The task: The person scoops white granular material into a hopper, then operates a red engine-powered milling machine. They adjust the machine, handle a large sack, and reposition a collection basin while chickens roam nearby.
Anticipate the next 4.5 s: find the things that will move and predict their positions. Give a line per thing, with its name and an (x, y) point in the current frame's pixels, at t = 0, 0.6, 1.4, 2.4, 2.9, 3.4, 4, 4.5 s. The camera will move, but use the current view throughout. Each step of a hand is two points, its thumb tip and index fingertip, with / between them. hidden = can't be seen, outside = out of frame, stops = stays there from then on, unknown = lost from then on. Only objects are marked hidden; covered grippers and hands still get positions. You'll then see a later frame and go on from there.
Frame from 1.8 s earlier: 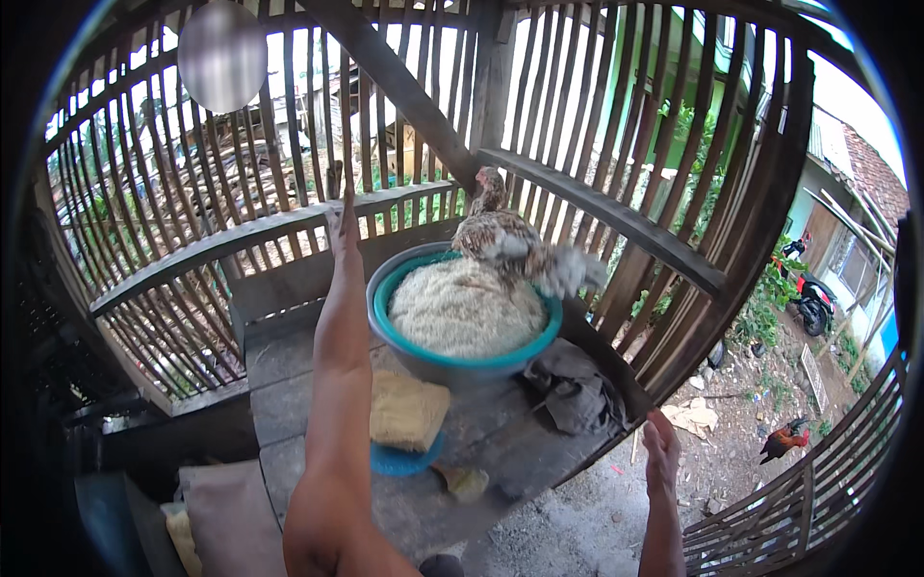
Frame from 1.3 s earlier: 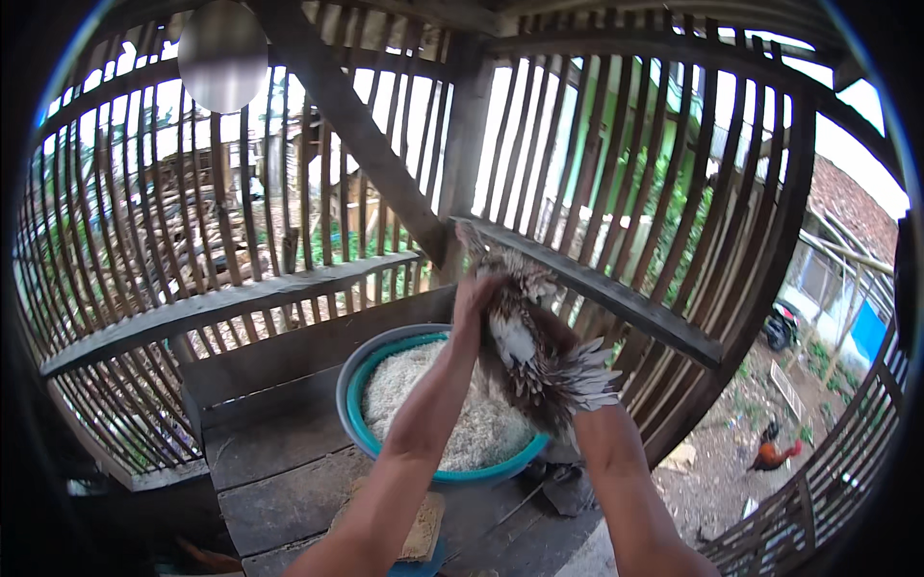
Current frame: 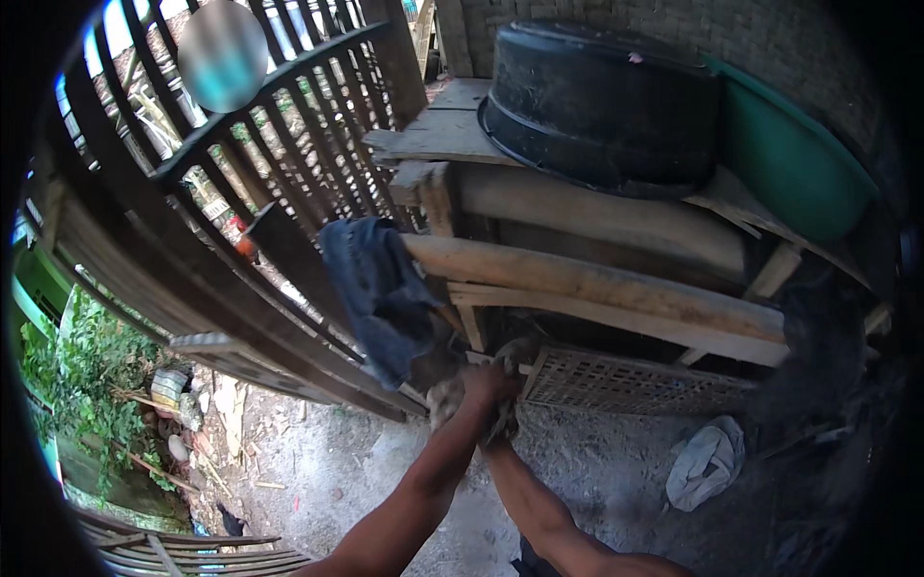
left hand: (519, 386)/(497, 361) (415, 518)/(414, 519) (525, 548)/(527, 539) (723, 528)/(721, 525) (781, 537)/(779, 538) unknown
right hand: (488, 400)/(487, 388) (519, 515)/(521, 506) outside outside outside unknown

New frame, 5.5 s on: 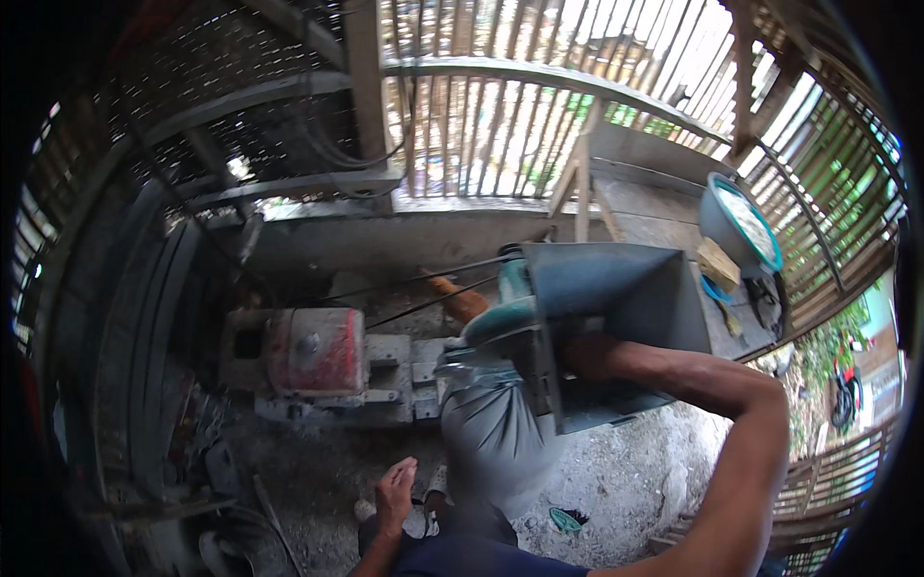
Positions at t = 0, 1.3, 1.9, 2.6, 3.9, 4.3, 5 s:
small metal wrench: hidden hidden (378, 417) (282, 397) (300, 386) (293, 391) (292, 391)
left hand: (409, 470)/(410, 462) (290, 535)/(292, 532) (276, 464)/(271, 458) (284, 454)/(278, 448) (287, 449)/(283, 443) stops
right hand: (572, 371)/(564, 364) (341, 446)/(347, 434) (371, 414)/(373, 413) (286, 399)/(279, 398) (293, 395)/(297, 395) stops

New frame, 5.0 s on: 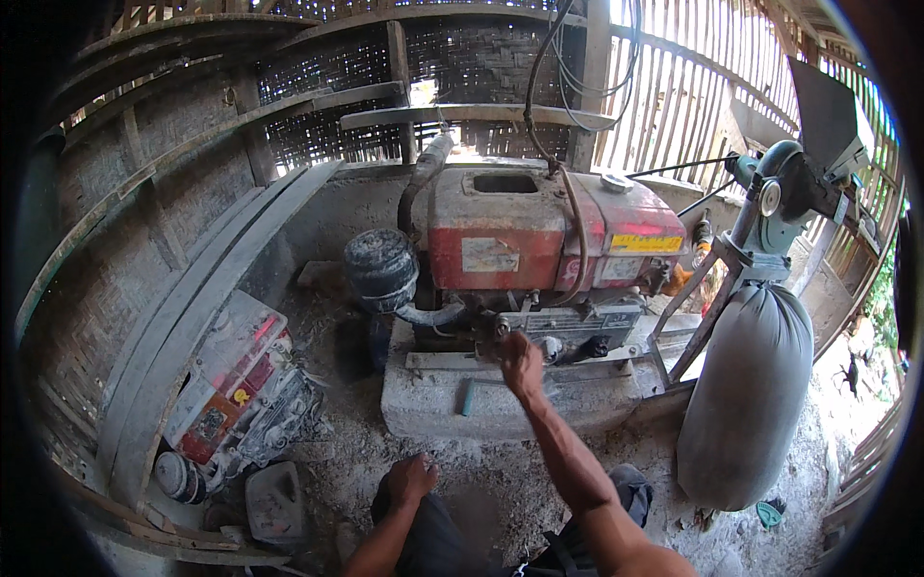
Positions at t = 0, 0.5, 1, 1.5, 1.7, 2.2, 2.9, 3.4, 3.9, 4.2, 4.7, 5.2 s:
small metal wrench: (507, 333) (498, 338) (501, 338) (507, 334) (499, 334) (519, 330) (617, 347) (591, 300) (590, 294) (588, 294) (588, 304) (590, 302)
right hand: (505, 336)/(507, 341) (501, 332)/(495, 338) (499, 334)/(494, 343) (508, 338)/(511, 342) (502, 334)/(500, 343) (517, 349)/(512, 340) (624, 368)/(619, 353) (604, 310)/(595, 306) (596, 306)/(594, 309) (596, 304)/(594, 307) (600, 312)/(590, 310) (598, 314)/(585, 306)

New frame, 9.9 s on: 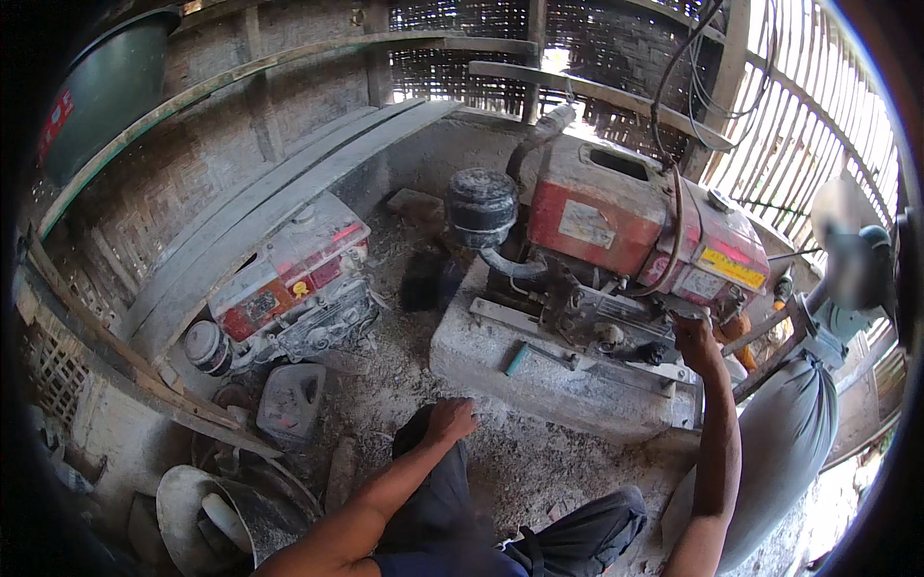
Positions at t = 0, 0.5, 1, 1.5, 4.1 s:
small metal wrench: (670, 316) (678, 320) (581, 407) hidden hidden
left hand: (477, 417)/(468, 408) (466, 419)/(459, 407) (461, 426)/(453, 417) (427, 503)/(426, 489) unknown
right hand: (679, 328)/(671, 314) (681, 337)/(674, 342) (592, 402)/(589, 398) (621, 557)/(612, 567) unknown

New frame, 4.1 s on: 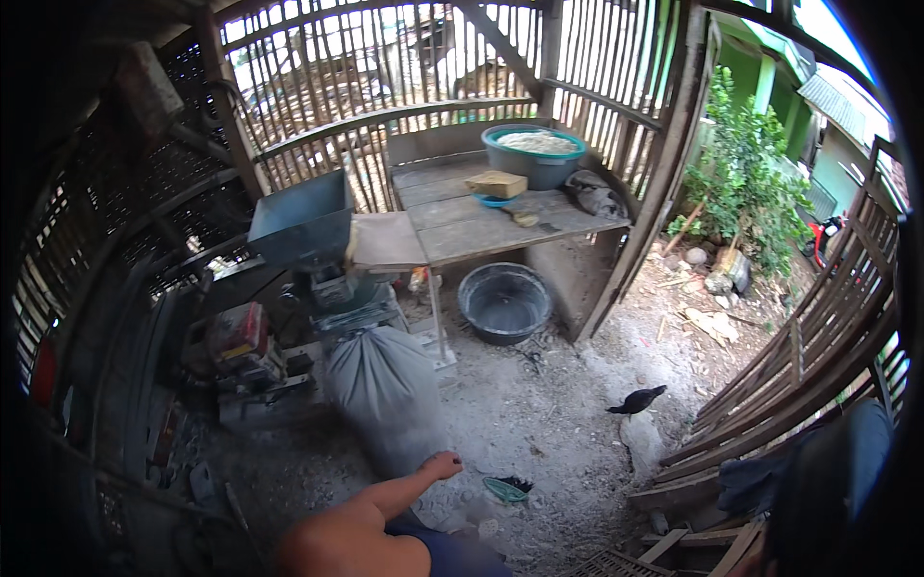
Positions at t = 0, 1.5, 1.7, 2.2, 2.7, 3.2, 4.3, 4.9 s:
dark tie strap: hidden hidden hidden (410, 457) (407, 486) (403, 484) stops
left hand: (460, 468)/(458, 463) (384, 498)/(386, 496) (402, 484)/(400, 479) (411, 463)/(416, 466) (405, 492)/(402, 491) (400, 493)/(399, 489) (399, 487)/(399, 482) (395, 485)/(398, 478)

